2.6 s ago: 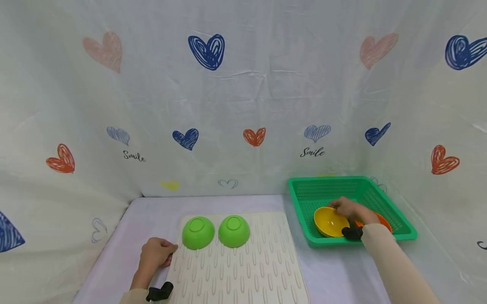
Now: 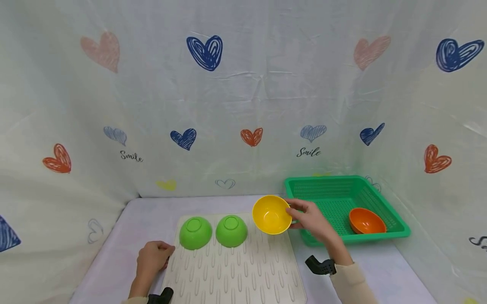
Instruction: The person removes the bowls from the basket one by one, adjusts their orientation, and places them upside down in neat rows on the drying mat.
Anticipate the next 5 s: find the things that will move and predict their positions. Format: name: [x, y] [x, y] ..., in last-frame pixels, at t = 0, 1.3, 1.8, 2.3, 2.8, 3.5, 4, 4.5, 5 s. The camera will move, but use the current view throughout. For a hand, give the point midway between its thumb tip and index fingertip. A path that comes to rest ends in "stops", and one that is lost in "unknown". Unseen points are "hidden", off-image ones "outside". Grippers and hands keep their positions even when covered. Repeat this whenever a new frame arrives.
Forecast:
yellow bowl: [272, 215] [257, 234] [255, 236] [255, 232] [258, 237] [266, 232] [268, 230] stops
left hand: [168, 253] [242, 234] [243, 232] [250, 240] [256, 247] [256, 235] [258, 232] [255, 229] [252, 226]
right hand: [282, 207] [267, 226] [271, 222] [263, 227] [260, 235] [268, 234] [269, 230] stops

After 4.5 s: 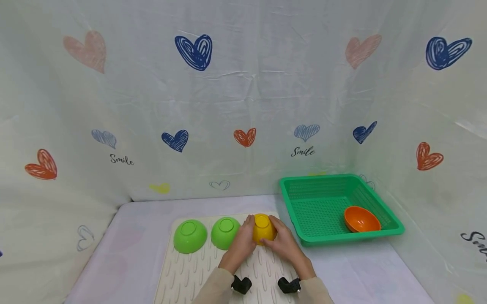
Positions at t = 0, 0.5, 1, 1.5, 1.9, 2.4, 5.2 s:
orange bowl: [362, 220] [362, 220] [362, 220] [362, 220] [362, 220] [362, 220] [340, 220]
left hand: [250, 231] [247, 228] [202, 205] [161, 229] [160, 247] [161, 254] [162, 254]

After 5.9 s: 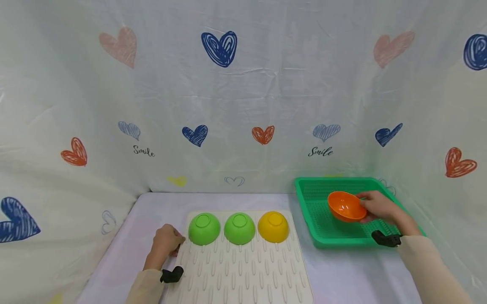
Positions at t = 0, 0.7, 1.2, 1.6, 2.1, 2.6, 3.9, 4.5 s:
orange bowl: [347, 207] [319, 207] [292, 224] [275, 233] [259, 238] [253, 240] [246, 240] [237, 245]
left hand: [177, 244] [178, 244] [178, 238] [190, 218] [230, 223] [240, 234] [245, 248] [227, 248]
right hand: [357, 204] [328, 200] [299, 215] [281, 224] [265, 229] [260, 230] [248, 233] [235, 244]

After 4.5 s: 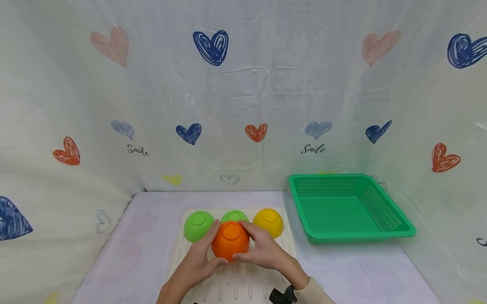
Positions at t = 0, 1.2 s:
orange bowl: [231, 241] [194, 264]
left hand: [222, 245] [185, 270]
right hand: [229, 241] [194, 266]

